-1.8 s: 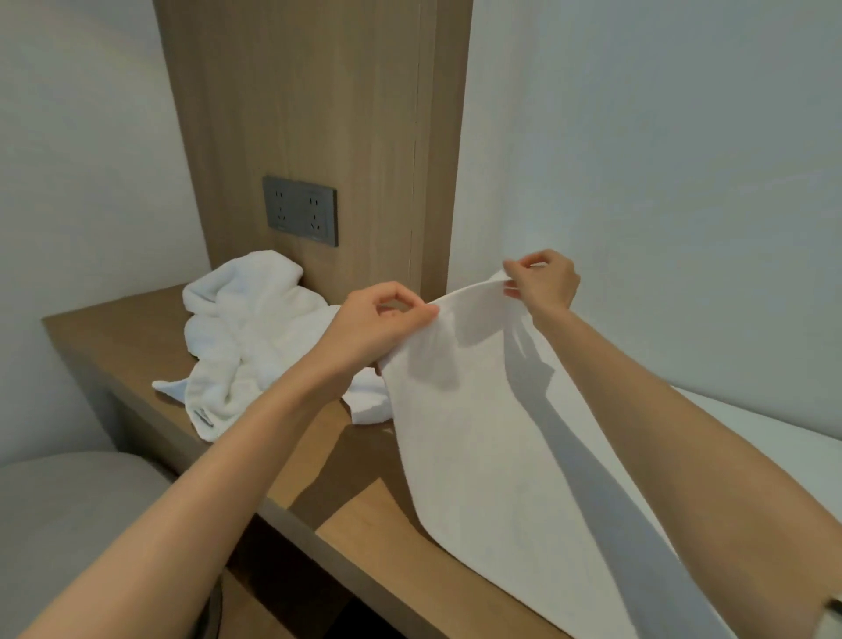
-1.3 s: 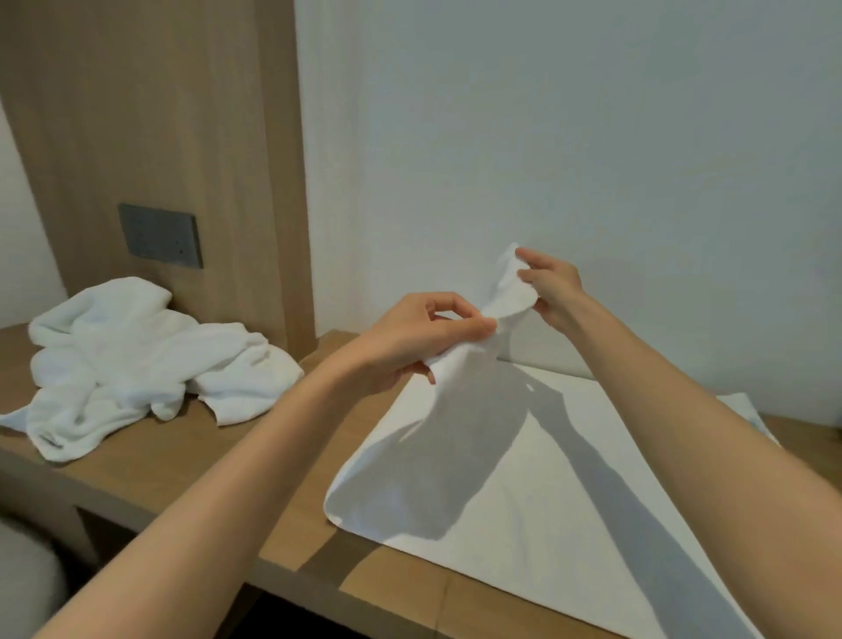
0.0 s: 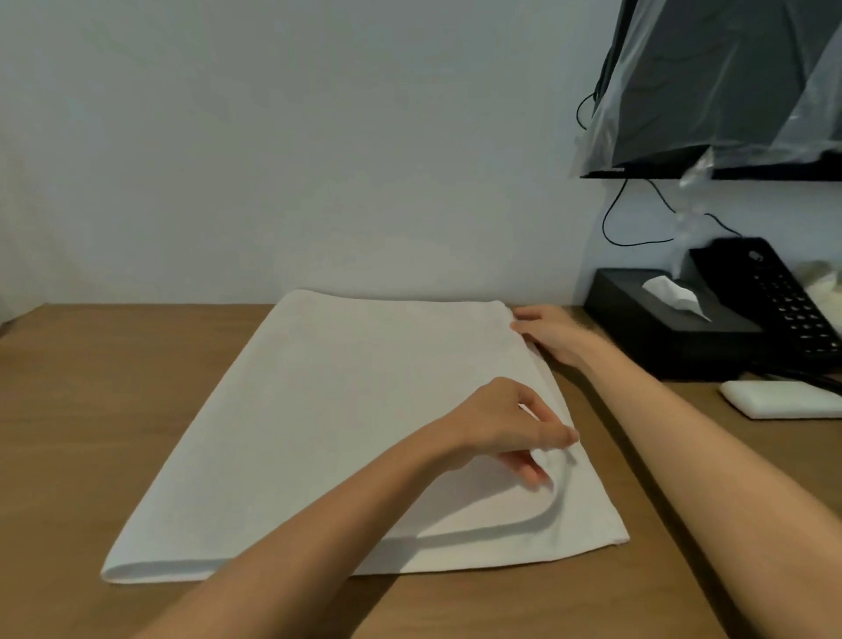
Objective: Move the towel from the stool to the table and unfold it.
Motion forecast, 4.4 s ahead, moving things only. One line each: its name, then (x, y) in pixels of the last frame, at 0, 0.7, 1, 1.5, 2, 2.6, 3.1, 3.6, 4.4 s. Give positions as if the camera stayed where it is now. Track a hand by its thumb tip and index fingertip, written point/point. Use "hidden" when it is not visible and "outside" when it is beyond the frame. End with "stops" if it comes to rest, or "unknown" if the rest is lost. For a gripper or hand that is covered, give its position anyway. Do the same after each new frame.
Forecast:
white folded towel: (375, 415) (395, 420) (401, 415) (394, 411) (236, 410) (184, 447) (156, 468) (181, 463) (170, 470)
left hand: (582, 429)/(565, 431) (624, 441)/(598, 444) (606, 481)/(610, 449) (431, 445)/(433, 394) (225, 435)/(246, 397) (318, 544)/(340, 485) (276, 420)/(290, 412) (337, 604)/(361, 557) (288, 597)/(296, 576)
right hand: (512, 329)/(506, 322) (520, 321)/(535, 307) (518, 323)/(533, 308) (502, 336)/(523, 323) (386, 358)/(388, 341) (357, 546)/(371, 499) (327, 570)/(353, 497) (349, 571)/(351, 501) (352, 603)/(337, 580)

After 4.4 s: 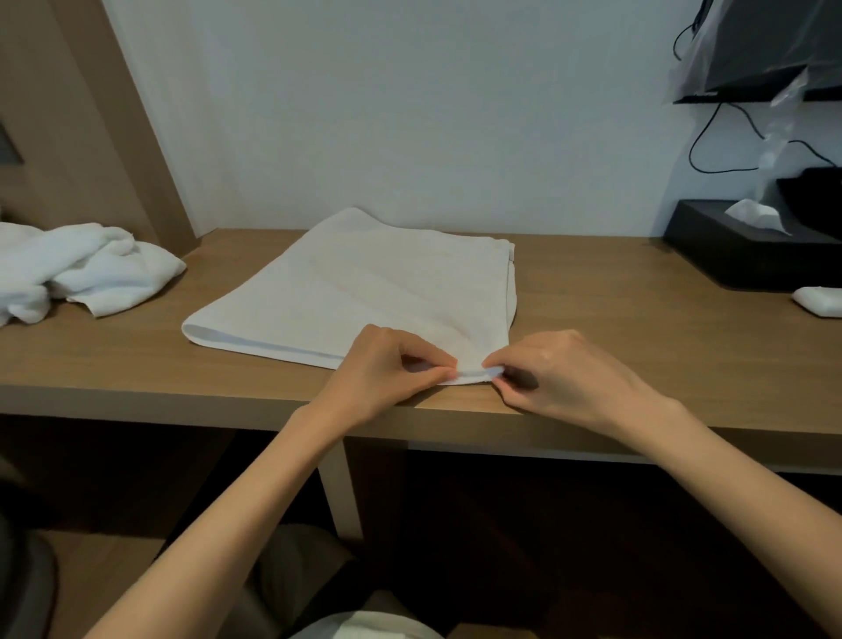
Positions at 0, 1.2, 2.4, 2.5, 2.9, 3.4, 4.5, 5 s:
white folded towel: (382, 290) (399, 214) (332, 77) (322, 128) (393, 353) (408, 346) (404, 303) (404, 303)
left hand: (455, 373)/(458, 363) (215, 184)/(220, 160) outside outside (206, 172)/(215, 205) (284, 235)/(282, 251) (395, 242)/(395, 230) (330, 247)/(317, 235)
right hand: (496, 381)/(483, 371) (587, 142)/(580, 132) outside outside (534, 190)/(537, 191) (512, 248)/(507, 255) (403, 238)/(405, 230) (470, 245)/(479, 234)

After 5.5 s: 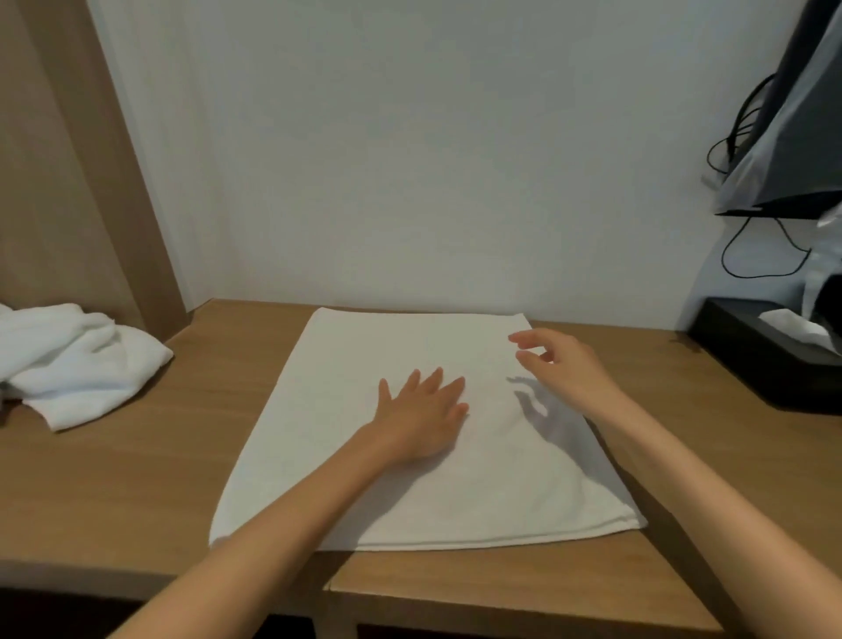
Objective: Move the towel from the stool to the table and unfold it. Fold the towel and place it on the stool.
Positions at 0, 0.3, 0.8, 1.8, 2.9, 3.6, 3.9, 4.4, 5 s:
white folded towel: (424, 411) (424, 411) (424, 411) (424, 411) (435, 440) (439, 371) (440, 383) (435, 385) (433, 388)
left hand: (460, 401)/(458, 372) (470, 411)/(462, 379) (472, 415)/(461, 383) (321, 544)/(344, 475) (198, 567)/(234, 544) (271, 304)/(256, 342) (313, 309)/(310, 335) (323, 319)/(308, 333) (329, 321)/(320, 331)
right hand: (518, 349)/(505, 334) (564, 441)/(567, 454) (582, 476)/(586, 481) (514, 539)/(492, 464) (629, 619)/(608, 597) (616, 319)/(618, 342) (568, 320)/(564, 332) (548, 319)/(556, 330) (543, 331)/(548, 352)

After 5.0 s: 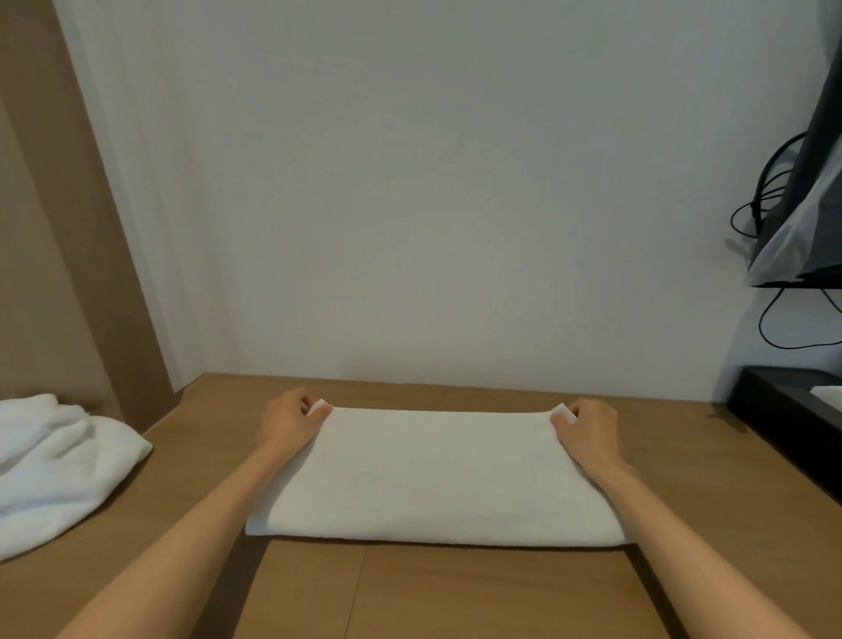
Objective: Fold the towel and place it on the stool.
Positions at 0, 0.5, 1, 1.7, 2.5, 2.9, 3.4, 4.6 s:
white folded towel: (441, 474) (444, 475) (431, 427) (427, 546) (427, 546) (424, 546) (417, 552) (168, 340)
left hand: (325, 401)/(314, 412) (322, 394)/(308, 418) (250, 320)/(244, 344) (288, 459)/(271, 443) (319, 517)/(296, 474) (250, 522)/(234, 490) (241, 509)/(232, 469) outside
right hand: (562, 409)/(570, 435) (562, 418)/(578, 422) (603, 336)/(602, 353) (551, 458)/(548, 428) (519, 513)/(525, 470) (570, 511)/(569, 482) (566, 494)/(563, 464) (310, 266)/(314, 257)

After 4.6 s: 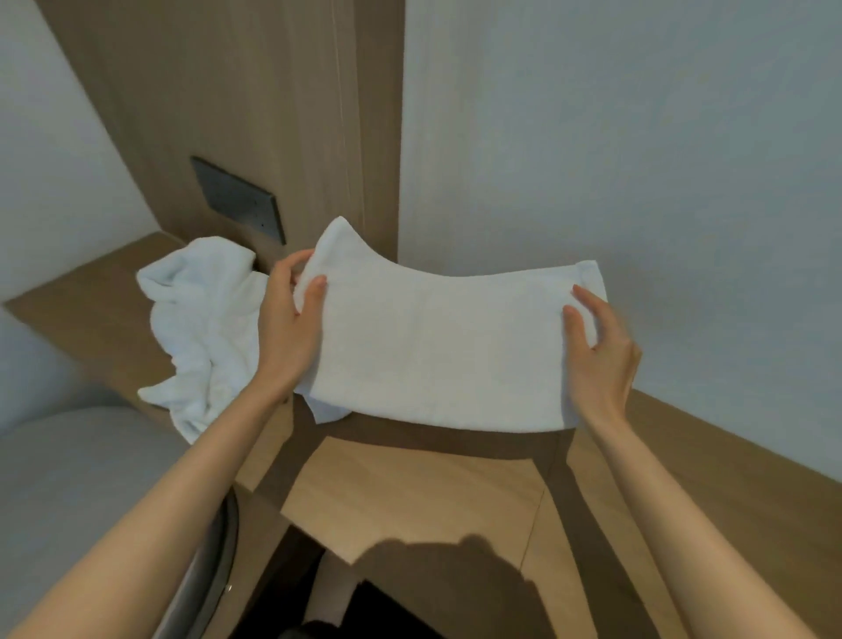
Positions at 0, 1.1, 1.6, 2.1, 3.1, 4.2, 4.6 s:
white folded towel: (445, 349) outside outside outside outside outside outside
left hand: (321, 273)/(315, 252) outside unknown
right hand: (572, 309)/(573, 290) outside outside outside outside outside outside

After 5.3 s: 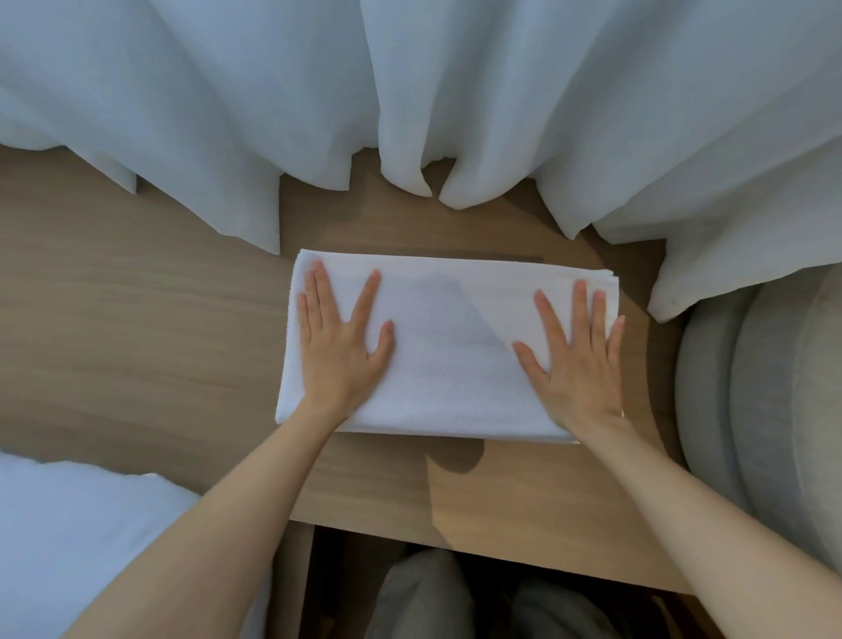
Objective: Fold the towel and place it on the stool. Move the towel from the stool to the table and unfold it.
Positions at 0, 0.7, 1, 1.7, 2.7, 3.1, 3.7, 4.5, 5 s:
left hand: (386, 318)/(369, 272) (679, 338)/(721, 236) outside unknown
right hand: (520, 342)/(547, 290) outside outside unknown

